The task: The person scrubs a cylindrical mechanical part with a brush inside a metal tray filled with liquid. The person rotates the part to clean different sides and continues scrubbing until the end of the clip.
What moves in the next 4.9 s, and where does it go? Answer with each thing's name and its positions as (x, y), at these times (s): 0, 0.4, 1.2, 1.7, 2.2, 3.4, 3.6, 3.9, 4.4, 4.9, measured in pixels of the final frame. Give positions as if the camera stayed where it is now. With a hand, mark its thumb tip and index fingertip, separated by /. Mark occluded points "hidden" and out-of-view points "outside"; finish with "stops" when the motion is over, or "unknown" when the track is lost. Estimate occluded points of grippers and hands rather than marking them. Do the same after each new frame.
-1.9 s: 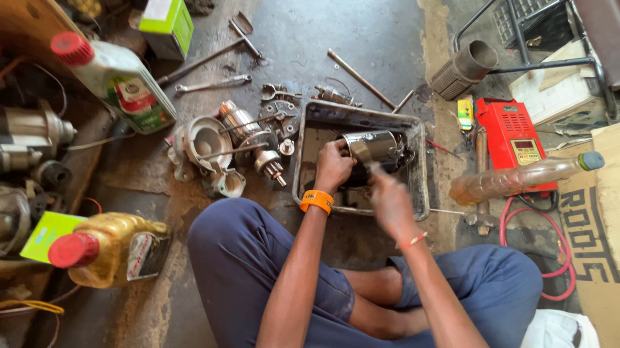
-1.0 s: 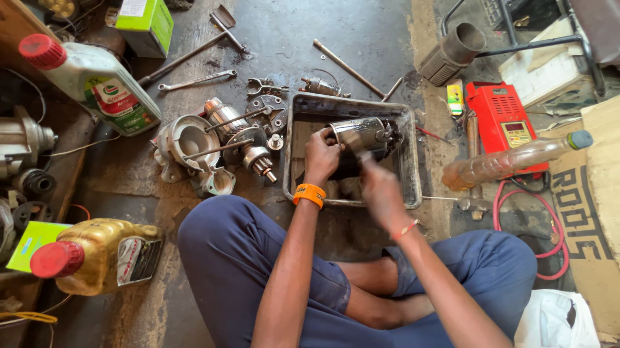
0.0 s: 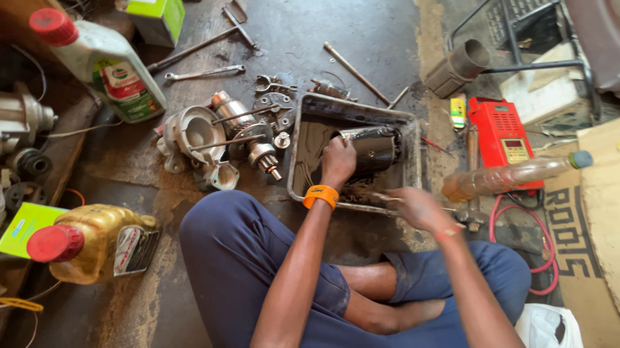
small scrubbing brush: (381, 197) (391, 130) (372, 161) (358, 163) (369, 163) (371, 171) (380, 166) (374, 165) (371, 156) (369, 154)
left hand: (349, 136)/(347, 145) (346, 136)/(346, 142) (346, 139)/(345, 141) (340, 128)/(351, 144) (339, 125)/(343, 143) (347, 136)/(352, 149) (348, 134)/(347, 152) (350, 134)/(351, 148) (351, 138)/(357, 143) (353, 141)/(358, 150)
right hand: (396, 203)/(390, 190) (404, 146)/(394, 133) (392, 178)/(387, 176) (373, 173)/(367, 164) (379, 182)/(377, 173) (388, 190)/(383, 172) (391, 187)/(386, 171) (386, 188)/(381, 169) (384, 172)/(380, 164) (382, 171)/(376, 154)

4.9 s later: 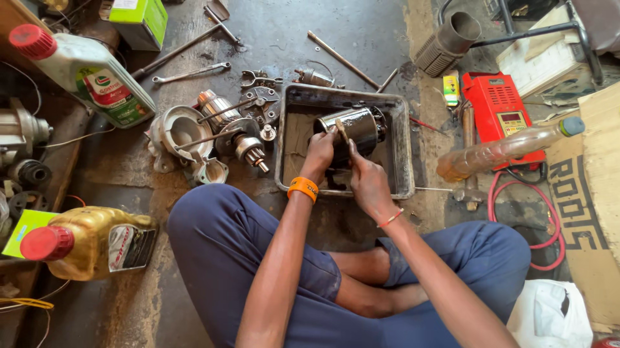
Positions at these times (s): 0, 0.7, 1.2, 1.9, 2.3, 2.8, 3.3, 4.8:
small scrubbing brush: (347, 138) (360, 131) (355, 143) (370, 131) (353, 144) (341, 152) (359, 145) (369, 135)
left hand: (334, 126)/(342, 136) (314, 115)/(332, 129) (339, 125)/(337, 134) (327, 121)/(324, 139) (330, 118)/(334, 136) (332, 120)/(341, 127) (327, 124)/(334, 125) (331, 125)/(332, 123)
right hand: (361, 154)/(354, 138) (358, 150)/(353, 145) (368, 160)/(365, 142) (367, 157)/(361, 142) (369, 159)/(362, 144) (362, 169)/(351, 148) (366, 160)/(361, 144) (370, 158)/(365, 143)

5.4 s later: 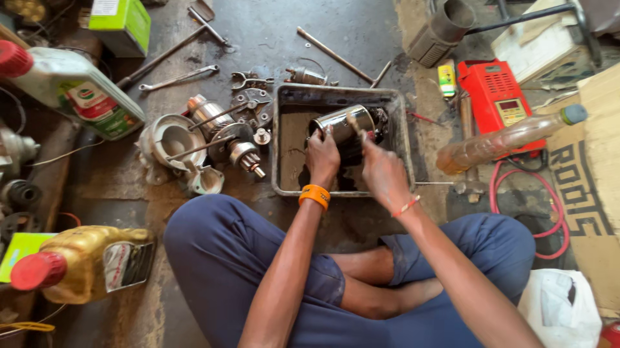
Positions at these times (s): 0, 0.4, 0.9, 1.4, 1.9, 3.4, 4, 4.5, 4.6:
small scrubbing brush: (359, 132) (352, 140) (342, 122) (360, 138) (380, 174) (350, 143) (326, 161) (353, 142) (360, 137)
left hand: (326, 126)/(320, 130) (326, 126)/(324, 132) (323, 129)/(324, 136) (322, 127)/(322, 134) (337, 148)/(331, 134) (315, 121)/(321, 141) stops
right hand: (366, 151)/(360, 142) (364, 155)/(354, 137) (359, 150)/(353, 142) (360, 164)/(354, 143) (393, 186)/(386, 178) (361, 156)/(356, 147) (341, 177)/(332, 160) (363, 162)/(358, 144) (368, 155)/(365, 137)

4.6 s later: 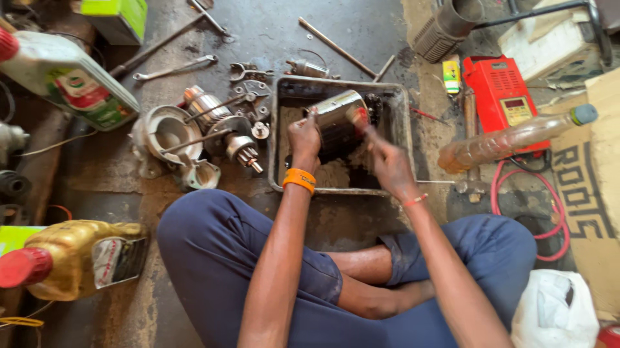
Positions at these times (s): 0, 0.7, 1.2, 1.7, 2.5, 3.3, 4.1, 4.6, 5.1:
black cylindrical motor housing: (340, 118) (343, 117) (344, 118) (349, 123) (360, 138) (363, 145) (341, 144) (366, 119) (362, 122)
small scrubbing brush: (365, 127) (365, 130) (372, 122) (349, 143) (390, 157) (398, 156) (401, 155) (406, 152) (377, 181)
left hand: (314, 107)/(320, 127) (318, 109)/(323, 127) (324, 115)/(327, 130) (326, 115)/(329, 132) (336, 151)/(336, 125) (345, 157)/(388, 131) (323, 158)/(347, 103) (364, 166)/(368, 103) (365, 160)/(363, 106)
right hand: (373, 145)/(370, 127) (374, 148)/(372, 129) (378, 141)/(376, 126) (370, 155)/(363, 142) (398, 178)/(394, 161) (401, 172)/(403, 156) (406, 171)/(406, 156) (406, 169)/(408, 154) (392, 191)/(389, 183)

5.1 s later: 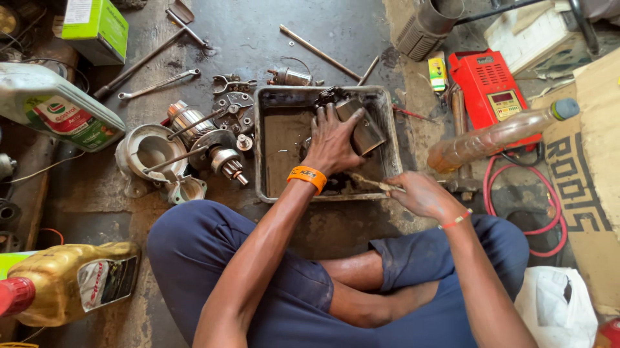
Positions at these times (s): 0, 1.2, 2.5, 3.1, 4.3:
small scrubbing brush: (376, 184) (371, 141) (366, 143) (371, 140) (365, 157)
left hand: (362, 164)/(358, 108) (350, 132)/(334, 98) (353, 134)/(338, 102) (351, 135)/(339, 103) (347, 133)/(336, 103)
right hand: (390, 194)/(388, 185) (383, 156)/(375, 147) (374, 160)/(374, 160) (379, 161)/(377, 157) (372, 158)/(371, 157)

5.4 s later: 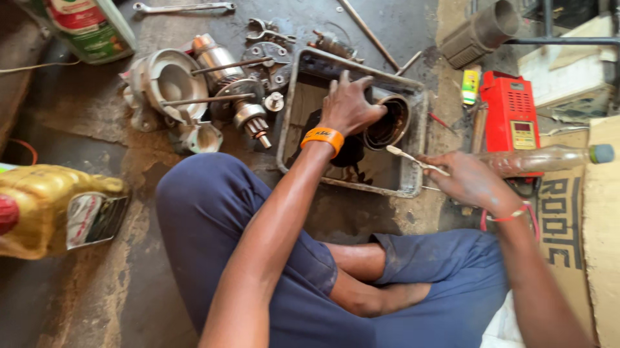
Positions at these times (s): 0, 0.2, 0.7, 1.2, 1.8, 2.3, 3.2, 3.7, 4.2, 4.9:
small scrubbing brush: (412, 159) (408, 165) (400, 176) (381, 172) (387, 151) hidden hidden hidden (387, 136) (407, 176)
left hand: (382, 109)/(369, 78) (378, 126)/(363, 76) (373, 126)/(368, 81) (376, 126)/(378, 86) (383, 136)/(380, 89) (383, 136)/(382, 90) (381, 132)/(379, 87) (384, 134)/(385, 85) (375, 114)/(343, 71) (377, 121)/(382, 86)
right hand: (430, 173)/(422, 162) (422, 182)/(414, 168) (410, 191)/(402, 176) (394, 182)/(391, 181) (394, 165)/(394, 161) (391, 151)/(390, 151) (397, 171)/(390, 160) (389, 165)/(388, 162) (398, 152)/(388, 144) (424, 189)/(410, 174)

